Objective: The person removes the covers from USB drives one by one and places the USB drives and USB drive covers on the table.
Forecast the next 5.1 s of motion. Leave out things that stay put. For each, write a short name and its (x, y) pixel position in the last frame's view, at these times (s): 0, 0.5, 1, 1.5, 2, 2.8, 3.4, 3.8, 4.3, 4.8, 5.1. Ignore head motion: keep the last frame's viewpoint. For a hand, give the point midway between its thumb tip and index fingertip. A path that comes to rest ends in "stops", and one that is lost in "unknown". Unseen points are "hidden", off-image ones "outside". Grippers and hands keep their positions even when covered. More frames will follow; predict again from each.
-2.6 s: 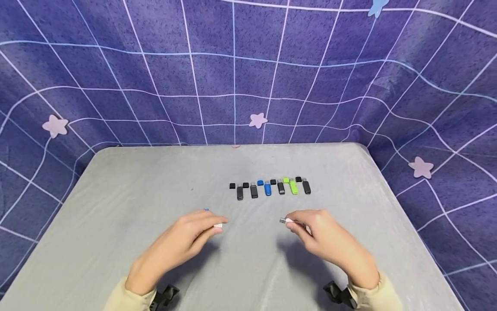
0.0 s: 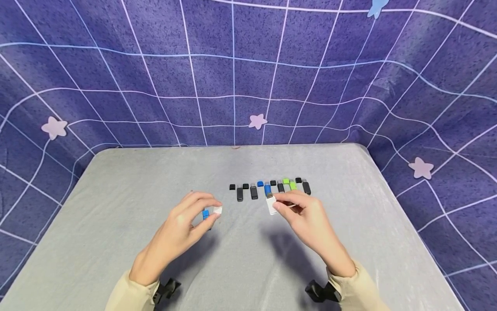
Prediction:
white USB drive: (272, 205) (264, 201) (258, 197) (249, 193) (239, 188) (229, 182) (224, 182) (223, 184) (222, 188) (222, 192) (221, 193)
white USB cap: (217, 210) (218, 206) (217, 203) (215, 200) (215, 191) (207, 185) (205, 183) (206, 185) (209, 189) stops
left hand: (215, 209) (215, 206) (213, 203) (212, 201) (212, 192) (204, 185) (202, 183) (203, 185) (206, 189) stops
right hand: (268, 201) (260, 198) (254, 195) (246, 191) (236, 186) (224, 182) (221, 181) (221, 183) (220, 185) (219, 191) (218, 193)

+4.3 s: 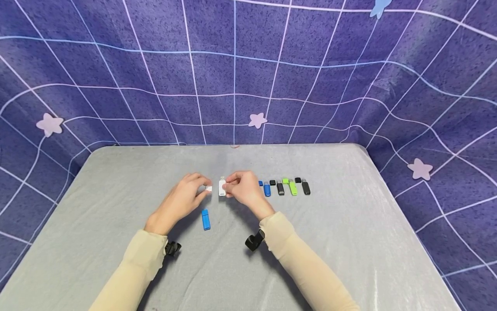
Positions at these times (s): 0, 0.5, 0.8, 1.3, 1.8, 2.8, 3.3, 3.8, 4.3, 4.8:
light blue USB cap: (205, 213) (205, 213) (205, 213) (205, 213) (205, 213) (205, 213) (205, 213) (205, 213) (204, 213) (199, 221)
left hand: (206, 189) (207, 190) (208, 190) (211, 189) (213, 189) (215, 211) (213, 229) (194, 234) (186, 236) (190, 231)
right hand: (219, 185) (218, 190) (218, 192) (219, 193) (222, 193) (244, 204) (235, 225) (210, 225) (199, 226) (202, 232)

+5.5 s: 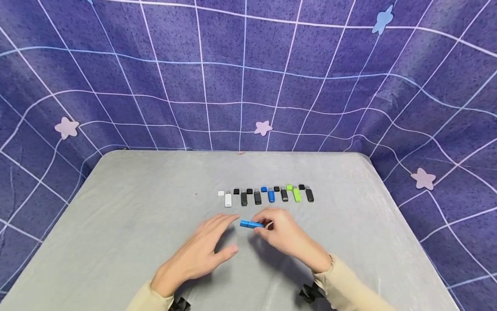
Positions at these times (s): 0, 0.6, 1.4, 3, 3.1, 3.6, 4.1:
light blue USB drive: (256, 225) (267, 230) (262, 237) (259, 248) (258, 250) (259, 254) (304, 226)
light blue USB cap: (244, 223) (254, 229) (250, 238) (250, 248) (250, 249) (251, 253) (212, 233)
left hand: (233, 231) (250, 229) (249, 242) (244, 257) (244, 259) (242, 262) (214, 243)
right hand: (247, 229) (258, 233) (254, 239) (251, 255) (255, 256) (254, 262) (290, 232)

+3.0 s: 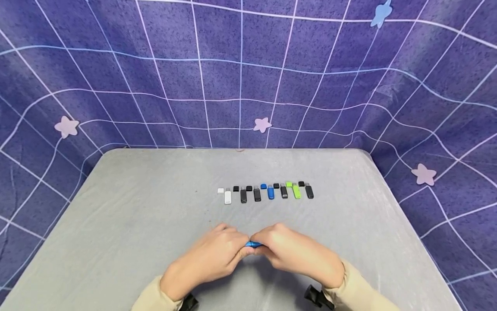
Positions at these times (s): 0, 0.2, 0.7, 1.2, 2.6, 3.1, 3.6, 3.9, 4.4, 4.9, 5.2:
light blue USB drive: (257, 244) (257, 247) (256, 250) (302, 223) (283, 204) (273, 200) (262, 195) (256, 194) (245, 188) (235, 185) (228, 184)
light blue USB cap: (248, 244) (249, 246) (249, 250) (210, 230) (210, 223) (202, 215) (197, 202) (195, 200) (195, 195) (199, 191) (199, 189)
left hand: (243, 254) (242, 256) (240, 258) (212, 240) (209, 222) (202, 214) (195, 204) (191, 201) (190, 196) (194, 192) (194, 191)
right hand: (249, 252) (253, 253) (251, 259) (288, 229) (271, 208) (266, 202) (255, 197) (249, 195) (239, 190) (230, 185) (223, 185)

